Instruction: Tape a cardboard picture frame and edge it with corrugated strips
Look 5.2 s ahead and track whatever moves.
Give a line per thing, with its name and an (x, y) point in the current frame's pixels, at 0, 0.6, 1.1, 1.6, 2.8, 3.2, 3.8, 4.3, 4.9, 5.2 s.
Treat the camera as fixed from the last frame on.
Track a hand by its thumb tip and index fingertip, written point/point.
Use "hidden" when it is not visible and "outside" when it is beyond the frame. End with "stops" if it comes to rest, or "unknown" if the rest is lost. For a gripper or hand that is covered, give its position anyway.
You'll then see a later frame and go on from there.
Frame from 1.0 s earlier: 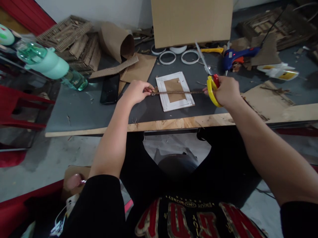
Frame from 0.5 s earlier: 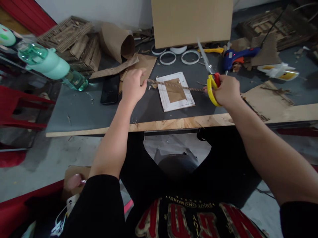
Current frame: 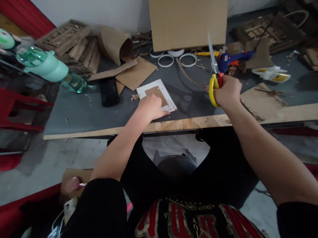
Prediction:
scissors with red and yellow handles: (215, 75) (205, 83) (210, 76) (202, 81) (195, 100) stops
thin corrugated cardboard strip: (190, 80) (183, 87) (183, 86) (184, 84) (155, 71) stops
left hand: (170, 112)/(160, 105) (164, 105)/(156, 105) (165, 105)/(156, 107) (175, 97)/(170, 106) (164, 70)/(160, 79) (164, 70)/(159, 82) (166, 69)/(160, 82) (166, 70)/(160, 82) stops
right hand: (209, 87)/(214, 86) (202, 99)/(209, 94) (198, 80)/(205, 88) (184, 98)/(200, 92) (198, 108)/(198, 112) (195, 110)/(196, 113) unknown

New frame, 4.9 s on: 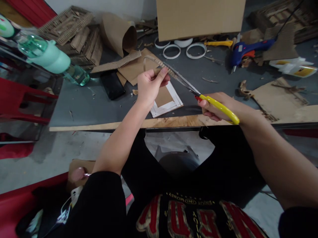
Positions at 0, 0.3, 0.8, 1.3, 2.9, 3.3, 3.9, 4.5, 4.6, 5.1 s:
scissors with red and yellow handles: (200, 96) (200, 96) (198, 98) (201, 91) (193, 70) stops
thin corrugated cardboard strip: (160, 63) (159, 62) (159, 64) (164, 66) (184, 88) (188, 94) (194, 103) (195, 99) (193, 94) (191, 90)
white-taped cardboard picture frame: (163, 97) (163, 97) (163, 97) (163, 97) (176, 99) (176, 99) (174, 98) (175, 97) (175, 98) (179, 103)
left hand: (172, 62)/(166, 75) (173, 63)/(166, 76) (173, 67)/(167, 76) (171, 68)/(169, 76) (176, 101)/(168, 81) (173, 78)/(168, 71) (170, 103)/(168, 84) (173, 101)/(166, 85) (173, 101)/(165, 87) (171, 101)/(165, 99)
right hand: (193, 104)/(204, 111) (193, 101)/(210, 113) (185, 103)/(202, 114) (189, 95)/(204, 104) (204, 86)/(192, 86) unknown

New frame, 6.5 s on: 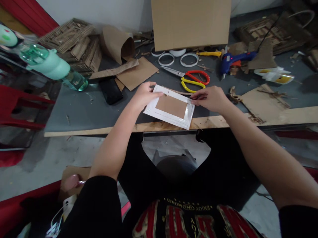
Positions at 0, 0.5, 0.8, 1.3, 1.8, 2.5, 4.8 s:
thin corrugated cardboard strip: (188, 94) (207, 96) stops
white-taped cardboard picture frame: (171, 106) (175, 87) (175, 91) (178, 93) (177, 83) (171, 85) (161, 116)
yellow utility knife: (209, 54) (209, 54) (209, 54) (209, 54) (209, 54) (209, 54) (214, 39)
left hand: (161, 96)/(160, 86) (160, 68)/(158, 67) (159, 70)/(157, 71) (159, 74)/(156, 74) (182, 95)/(185, 94) (178, 90)/(179, 93) (173, 105)/(165, 99)
right hand: (190, 102)/(189, 99) (200, 77)/(192, 80) (196, 83)/(191, 85) (201, 77)/(195, 78) (191, 94)/(182, 84) (179, 95)/(170, 82) (205, 38)/(224, 35)

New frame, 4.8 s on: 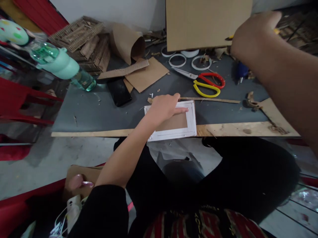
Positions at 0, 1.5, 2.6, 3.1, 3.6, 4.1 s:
white-taped cardboard picture frame: (171, 120) (176, 116) (180, 116) (180, 116) (176, 118) (180, 123)
yellow utility knife: (232, 38) (210, 105) (211, 108) (207, 108) (203, 109) (214, 96)
left hand: (185, 108)/(176, 102) (187, 104)/(168, 106) (190, 107)/(171, 108) (191, 108)/(172, 108) (188, 112)/(170, 108) (193, 119)/(174, 114)
right hand: (222, 38)/(246, 35) (201, 104)/(196, 92) (202, 107)/(196, 98) (201, 106)/(196, 97) (199, 108)/(189, 99) (208, 95)/(199, 101)

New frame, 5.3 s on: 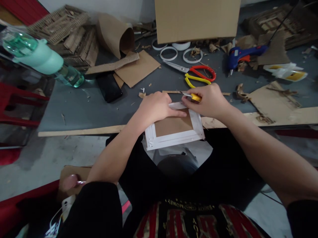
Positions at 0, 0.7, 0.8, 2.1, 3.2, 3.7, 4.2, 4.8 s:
white-taped cardboard picture frame: (173, 124) (174, 123) (174, 123) (180, 119) (178, 108) (178, 107) stops
yellow utility knife: (195, 98) (189, 101) (192, 98) (193, 97) (198, 93) (197, 92) (197, 89) (197, 92)
left hand: (185, 115)/(167, 114) (184, 118)/(164, 109) (184, 118)/(164, 108) (179, 115)/(169, 106) (172, 87)/(169, 101) (173, 87)/(169, 100) (169, 84)/(164, 98) (169, 86)/(165, 96)
right hand: (184, 100)/(183, 101) (184, 104)/(180, 99) (185, 102)/(182, 99) (186, 99)/(184, 92) (185, 93)/(191, 92) (183, 92)/(191, 90) (187, 85)/(190, 90) (183, 91)/(193, 94)

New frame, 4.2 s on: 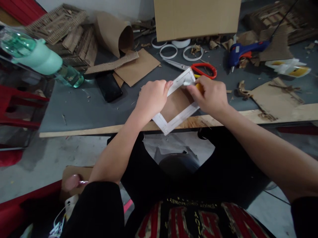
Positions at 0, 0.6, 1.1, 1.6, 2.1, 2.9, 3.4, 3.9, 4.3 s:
white-taped cardboard picture frame: (176, 102) (176, 105) (176, 105) (178, 104) (181, 100) (178, 100) (185, 109) (183, 119) (183, 119)
yellow utility knife: (198, 87) (198, 89) (198, 90) (199, 89) (202, 87) (199, 86) (207, 71) (200, 97) (199, 97)
left hand: (169, 82)/(165, 97) (169, 85)/(166, 94) (169, 85)/(165, 94) (170, 84)/(165, 93) (173, 83)/(168, 92) (171, 82)/(166, 91) (175, 86)/(171, 99) (177, 97)/(174, 106) (176, 96)/(175, 104)
right hand: (188, 82)/(191, 88) (184, 89)/(194, 91) (183, 90)/(194, 92) (184, 89)/(195, 90) (186, 86)/(195, 87) (186, 84)/(188, 86) (200, 64)/(204, 85) (195, 101)/(184, 99) (196, 99)/(185, 95)

